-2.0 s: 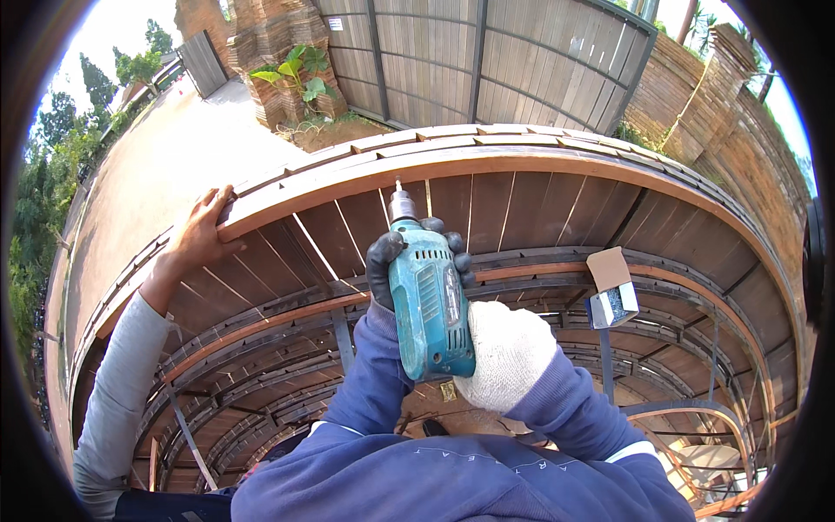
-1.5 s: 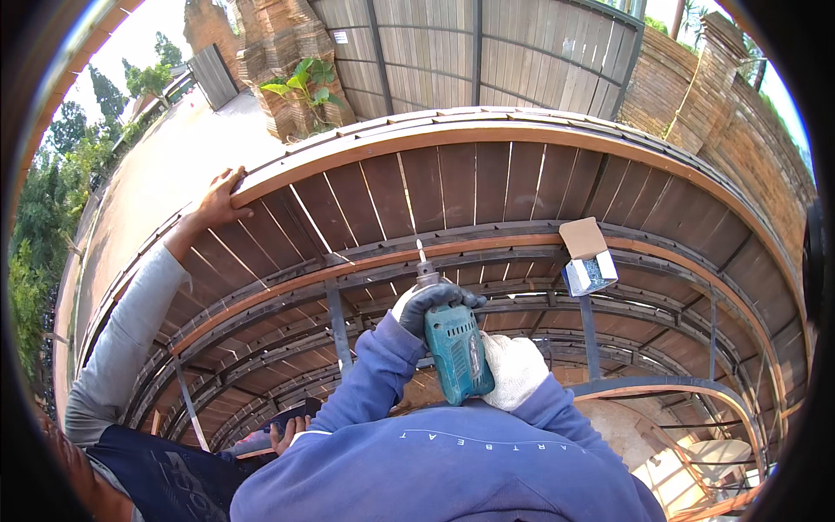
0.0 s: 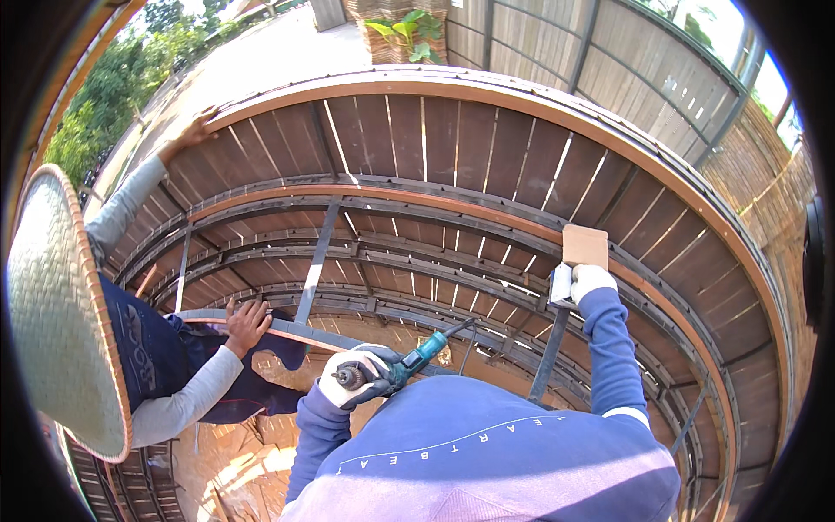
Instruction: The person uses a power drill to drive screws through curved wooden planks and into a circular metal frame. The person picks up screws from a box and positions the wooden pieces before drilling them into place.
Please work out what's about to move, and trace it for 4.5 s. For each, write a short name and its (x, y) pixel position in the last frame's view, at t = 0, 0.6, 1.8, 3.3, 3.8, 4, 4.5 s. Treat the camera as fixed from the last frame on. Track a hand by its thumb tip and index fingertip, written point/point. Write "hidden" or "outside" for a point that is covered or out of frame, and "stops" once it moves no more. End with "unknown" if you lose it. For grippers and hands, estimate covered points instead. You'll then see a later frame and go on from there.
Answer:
teal power drill: (389, 372) (390, 372) (416, 358) (412, 356) (411, 355) (410, 356) (393, 353)
small metal screw: hidden hidden hidden hidden hidden (399, 342) (372, 278)
left hand: (387, 391)/(378, 383) (395, 390)/(393, 379) (435, 373)/(429, 353) (436, 364)/(434, 342) (428, 367)/(429, 348) (423, 368)/(428, 346) (401, 339)/(407, 330)
right hand: (574, 280)/(575, 280) (587, 278)/(588, 277) (448, 350)/(428, 339) (424, 364)/(389, 338) (421, 384)/(372, 299) (430, 376)/(395, 292) (445, 371)/(426, 319)

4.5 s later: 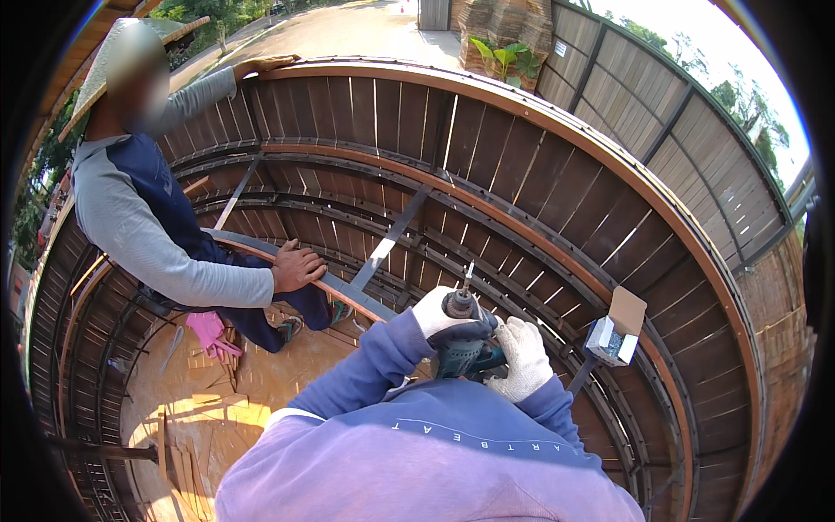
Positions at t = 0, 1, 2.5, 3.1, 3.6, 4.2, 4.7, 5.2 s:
teal power drill: (462, 342) (377, 176) (383, 129) (378, 123) (374, 127) (378, 121) (375, 122) (379, 128)
small metal screw: (470, 268) (405, 85) (401, 75) (400, 72) (399, 71) (398, 70) (399, 71) (406, 75)
left hand: (486, 329)/(488, 323) (386, 116)/(403, 128) (392, 90)/(401, 97) (386, 87)/(399, 94) (374, 90)/(404, 95) (372, 97)/(408, 100) (363, 96)/(392, 99) (352, 72)/(351, 75)
right hand: (494, 375)/(499, 321) (379, 235)/(405, 189) (373, 178)/(401, 131) (369, 164)/(396, 128) (365, 178)/(397, 137) (367, 159)/(397, 116) (354, 169)/(383, 141) (357, 169)/(382, 150)

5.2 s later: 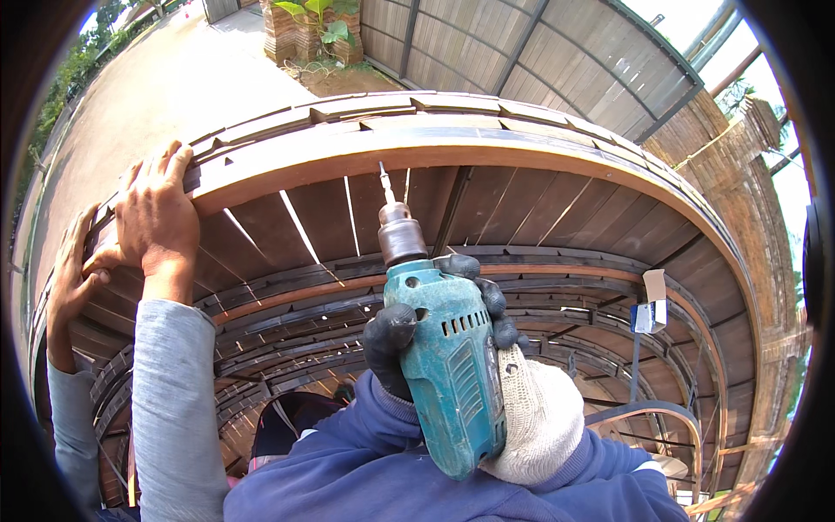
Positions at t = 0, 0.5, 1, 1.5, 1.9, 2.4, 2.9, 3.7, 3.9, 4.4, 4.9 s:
teal power drill: (444, 359) (440, 357) (436, 349) (431, 337) (440, 343) (490, 393) (536, 408) (448, 454) (453, 454) stops
left hand: (199, 192)/(206, 205) (154, 187)/(166, 157) (158, 186)/(168, 156) (157, 184)/(167, 155) (153, 186)/(162, 158) (472, 342)/(522, 314) (549, 378)/(563, 363) (396, 447)/(428, 425) (403, 453)/(430, 425) (412, 453)/(433, 426) (413, 452)/(437, 426)
right hand: (470, 444)/(477, 388) (460, 433)/(465, 376) (469, 421)/(471, 371) (497, 398)/(492, 329) (494, 407)/(488, 343) (499, 443)/(533, 379) (533, 451)/(567, 399) (631, 297)/(632, 290) (634, 285)/(634, 280) (640, 283)/(638, 280) (631, 285)/(631, 281)

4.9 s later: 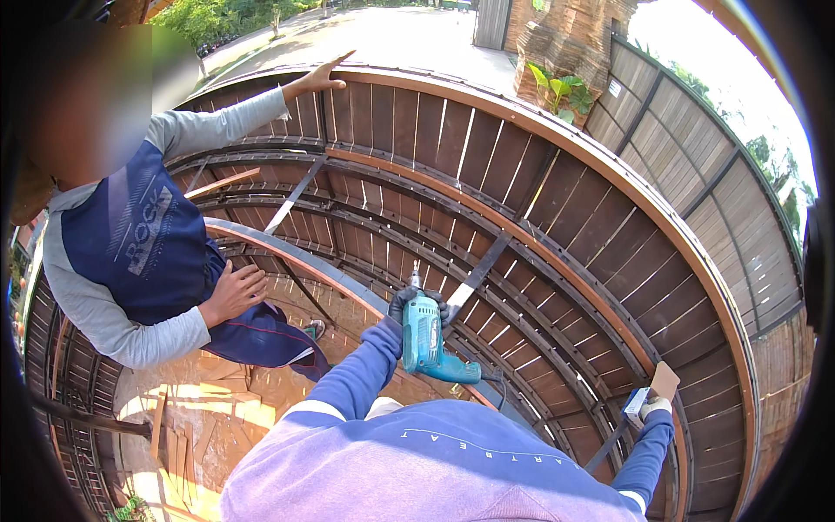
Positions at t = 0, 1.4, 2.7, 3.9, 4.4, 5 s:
teal power drill: (424, 337) (415, 335) (414, 354) (258, 355) (257, 339) (286, 256)
small metal screw: hidden hidden (550, 384) (254, 304) (263, 289) (290, 149)
left hand: (410, 288)/(438, 297) (403, 284)/(427, 293) (395, 304)/(424, 309) (267, 371)/(284, 362) (260, 353)/(284, 345) (273, 212)/(299, 210)
right hand: (646, 406)/(648, 405) (654, 408)/(653, 406) (553, 388)/(550, 376) (268, 307)/(256, 294) (279, 291)/(265, 277) (312, 322)/(327, 260)

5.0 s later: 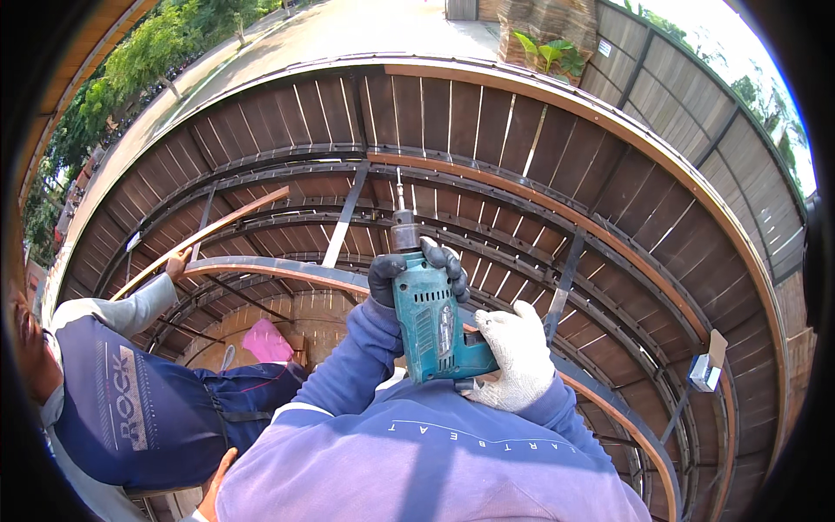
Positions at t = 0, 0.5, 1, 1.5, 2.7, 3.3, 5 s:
teal power drill: (428, 317) (416, 206) (391, 131) (399, 126) stops
small metal screw: (398, 175) (410, 106) (394, 66) (405, 64) (415, 69) (423, 75) (432, 82)
left hand: (396, 265)/(437, 259) (395, 145)/(434, 151) (385, 92)/(413, 97) (394, 87)/(423, 93) (396, 89)/(425, 94) (399, 91)/(426, 94) (392, 92)/(420, 86)
right hand: (468, 381)/(481, 313) (438, 265)/(455, 214) (399, 177)/(416, 133) (401, 170)/(420, 127) (394, 170)/(412, 141) (397, 177)/(416, 157) (403, 176)/(422, 161)

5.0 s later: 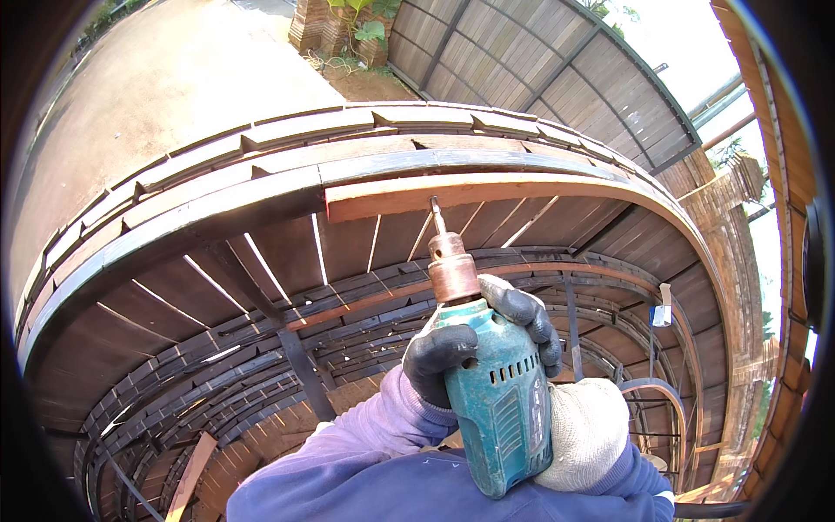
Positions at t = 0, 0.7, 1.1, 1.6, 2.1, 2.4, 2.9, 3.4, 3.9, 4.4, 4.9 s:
teal power drill: (493, 389) (476, 356) (499, 376) (487, 373) (506, 438) (504, 438) (481, 457) (482, 458) (483, 455) (536, 425) (487, 370)
left hand: (448, 340)/(511, 296) (402, 265)/(486, 252) (429, 293)/(503, 273) (415, 273)/(491, 257) (493, 404)/(502, 400) (476, 416)/(479, 410) (442, 455)/(449, 453) (445, 464)/(450, 458) (444, 453)/(451, 447) (513, 376)/(539, 380) (433, 252)/(484, 285)
right hand: (520, 444)/(524, 405) (536, 381)/(549, 343) (530, 423)/(561, 352) (545, 417)/(553, 362) (519, 457)/(519, 410) (545, 427)/(533, 397) (480, 179)/(465, 151) (420, 149)/(408, 124) (507, 360)/(479, 344) (545, 439)/(568, 400) (513, 407)/(537, 361)

